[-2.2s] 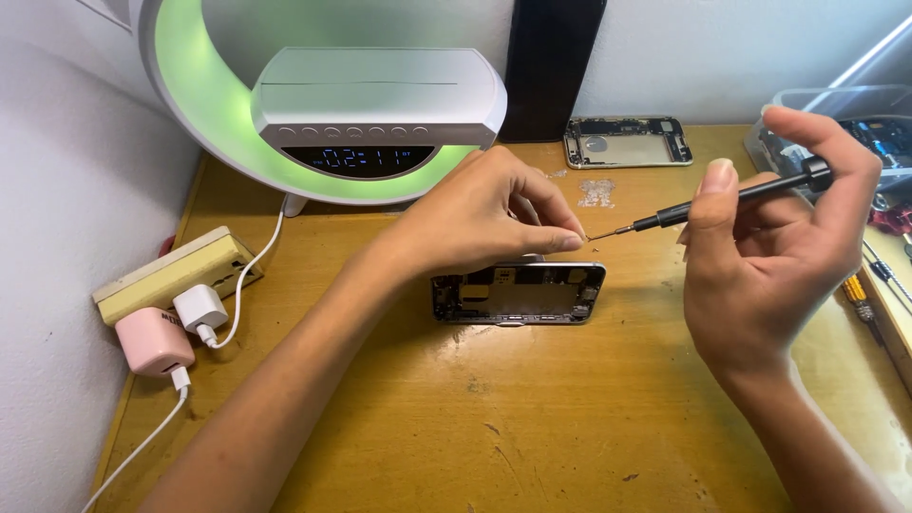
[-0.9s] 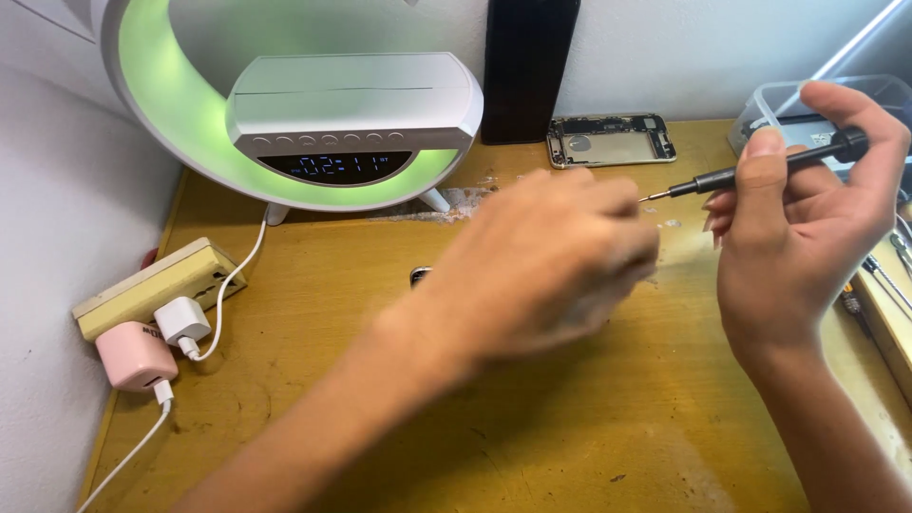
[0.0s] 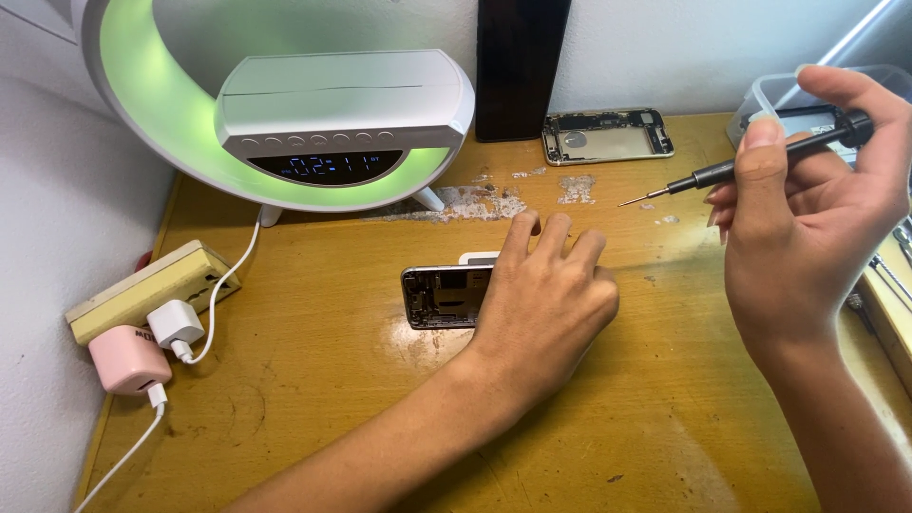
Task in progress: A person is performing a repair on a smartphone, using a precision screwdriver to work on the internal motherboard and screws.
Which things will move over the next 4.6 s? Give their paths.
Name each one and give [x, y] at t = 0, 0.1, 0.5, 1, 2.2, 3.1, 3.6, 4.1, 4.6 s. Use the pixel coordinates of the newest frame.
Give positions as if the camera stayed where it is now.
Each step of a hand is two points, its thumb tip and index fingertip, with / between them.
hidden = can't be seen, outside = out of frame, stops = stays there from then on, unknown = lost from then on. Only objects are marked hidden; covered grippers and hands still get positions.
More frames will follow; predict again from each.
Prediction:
black precision screwdriver: [748, 165] [747, 166] [743, 167] [748, 165] [660, 309] [677, 293] [690, 284] [654, 288] [639, 297]
left hand: [569, 288]/[574, 310] [573, 291]/[577, 313] [570, 296]/[571, 318] [569, 293]/[573, 294] [518, 310]/[479, 299] [517, 310]/[486, 299] stops
right hand: [762, 114]/[804, 92] [764, 117]/[804, 92] [755, 117]/[798, 91] [765, 115]/[804, 91] [610, 254]/[620, 264] [636, 245]/[635, 246] [644, 234]/[652, 239] [628, 236]/[627, 249] [620, 243]/[619, 250]

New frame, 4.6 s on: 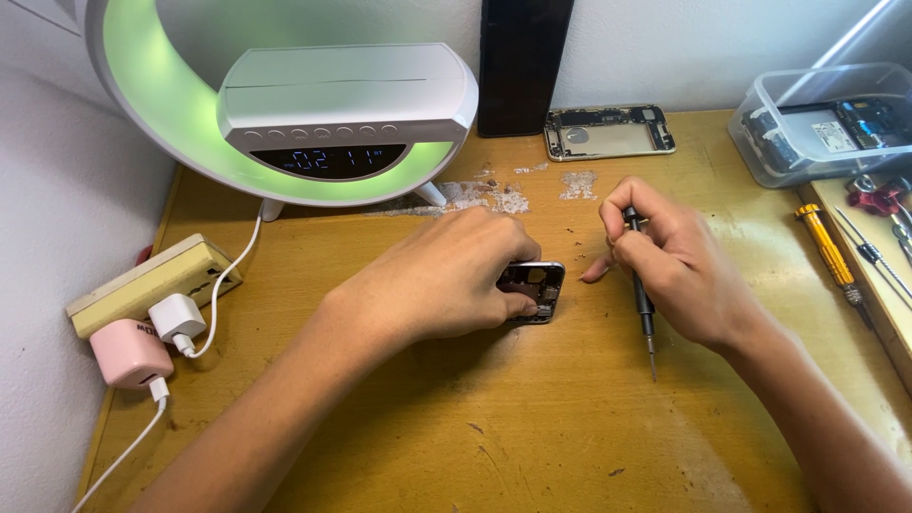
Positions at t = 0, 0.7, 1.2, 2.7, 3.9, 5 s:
black precision screwdriver: [641, 292] [671, 269] [608, 252] [629, 259] [694, 240] [640, 289]
opened smartphone with motherboard: [497, 294] [496, 292] [500, 291] [507, 302] [511, 315] [511, 315]
tiny metal bracket: hidden hidden hidden [509, 389] [522, 414] hidden
left hand: [521, 307]/[491, 293] [527, 307]/[497, 292] [520, 301]/[527, 270] [539, 276]/[542, 269] [529, 424]/[515, 396] [382, 349]/[372, 345]
right hand: [622, 239]/[622, 245] [656, 227]/[654, 219] [595, 229]/[638, 184] [606, 247]/[619, 227] [736, 184]/[739, 177] [575, 280]/[585, 270]

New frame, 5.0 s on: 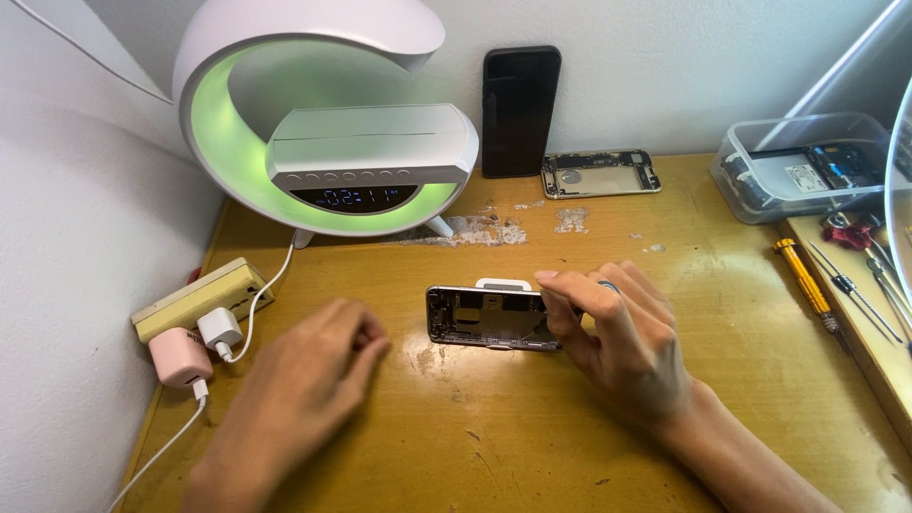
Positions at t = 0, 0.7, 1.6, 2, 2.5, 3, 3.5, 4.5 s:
black precision screwdriver: [598, 296] [594, 282] [576, 297] [561, 296] [549, 296] [547, 294] [538, 283] [511, 278]
left hand: [389, 352]/[381, 349] [493, 336]/[478, 265] [476, 326]/[473, 270] [467, 327]/[474, 272] [476, 329]/[471, 274] [477, 326]/[468, 278] [465, 317]/[474, 286] [464, 314]/[474, 272]
right hand: [548, 290]/[551, 279] [565, 274]/[579, 257] [544, 286]/[565, 275] [538, 297]/[541, 259] [515, 305]/[554, 261] [510, 307]/[544, 258] [513, 289]/[524, 245] [482, 276]/[477, 236]

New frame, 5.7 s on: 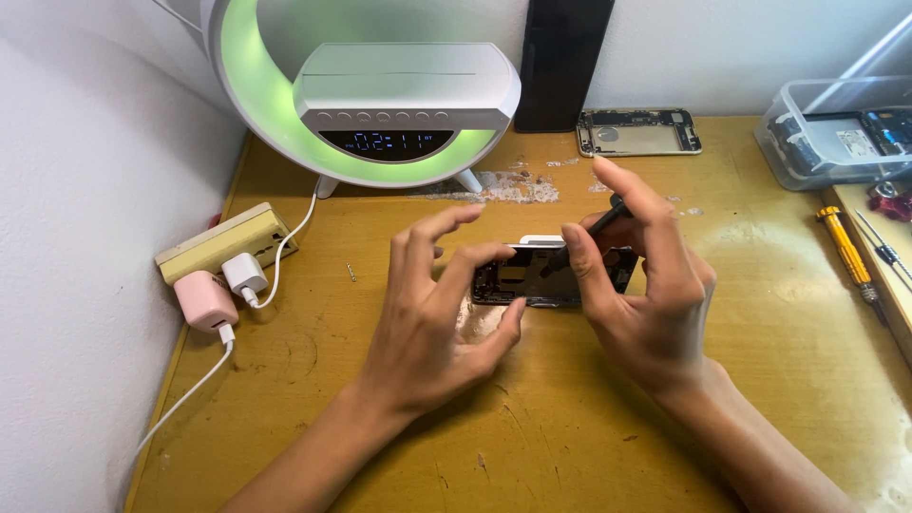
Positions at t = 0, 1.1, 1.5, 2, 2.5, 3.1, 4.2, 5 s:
black precision screwdriver: [584, 237] [575, 247] [577, 244] [580, 243] [580, 245] [573, 252] [574, 250] [677, 218]
left hand: [521, 308]/[506, 252] [509, 314]/[508, 282] [510, 314]/[507, 283] [509, 312]/[506, 284] [509, 311]/[507, 286] [516, 316]/[510, 290] [498, 365]/[500, 347] [481, 274]/[481, 270]
right hand: [574, 223]/[604, 170] [560, 234]/[577, 188] [558, 234]/[581, 189] [561, 235]/[583, 188] [575, 243]/[561, 196] [575, 229]/[590, 188] [580, 221]/[593, 182] [706, 145]/[696, 127]

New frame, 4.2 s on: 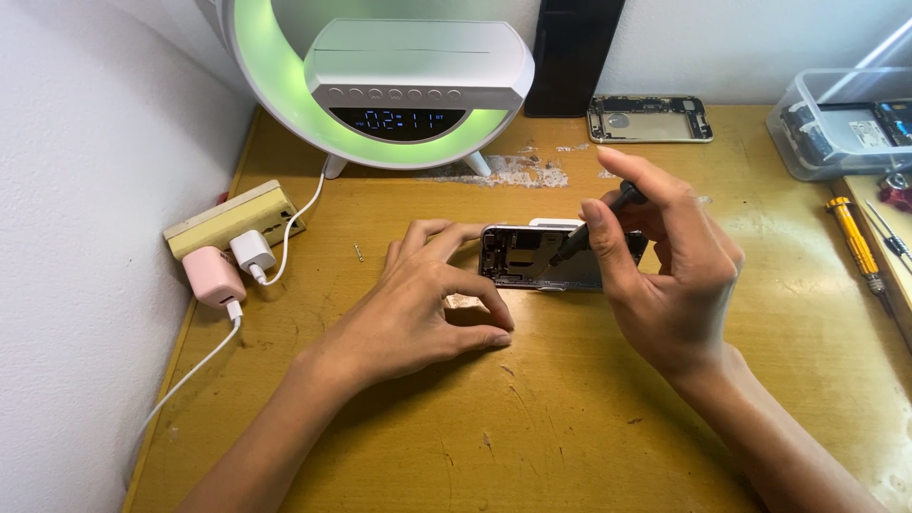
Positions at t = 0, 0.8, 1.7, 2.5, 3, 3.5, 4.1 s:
black precision screwdriver: [587, 231] [691, 200] [623, 181] [829, 135] [795, 145] [716, 156] [553, 242]
opened smartphone with motherboard: [559, 258] [556, 247] [495, 173] [529, 257] [538, 260] [542, 264] [543, 268]
small white phone stand: [556, 224] [556, 224] [570, 232] [754, 171] stops
left hand: [506, 346]/[508, 329] [492, 255]/[492, 251] [435, 205]/[420, 191] [479, 258]/[486, 242] [510, 297]/[497, 233] [506, 309]/[490, 225] [497, 306]/[496, 229]
right hand: [594, 201]/[609, 162] [725, 127]/[715, 108] [583, 248]/[572, 204] [747, 179]/[776, 150] [776, 133]/[833, 50] [654, 152]/[751, 74] [515, 272]/[572, 195]

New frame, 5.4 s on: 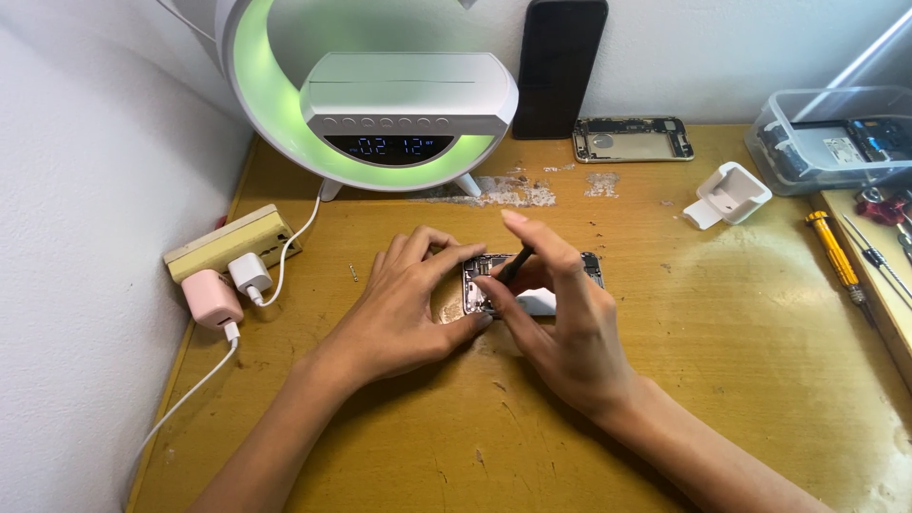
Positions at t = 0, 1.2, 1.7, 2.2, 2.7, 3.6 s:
black precision screwdriver: [513, 266] [490, 278] [494, 273] [487, 269] [496, 259] [527, 244]
left hand: [490, 320]/[487, 245] [467, 323]/[480, 281] [484, 321]/[494, 249] [480, 319]/[490, 251] [481, 322]/[492, 254] [481, 304]/[479, 293]
right hand: [484, 286]/[517, 221] [468, 277]/[451, 222] [471, 285]/[493, 230] [467, 292]/[492, 245] [483, 280]/[509, 216] [496, 268]/[562, 191]

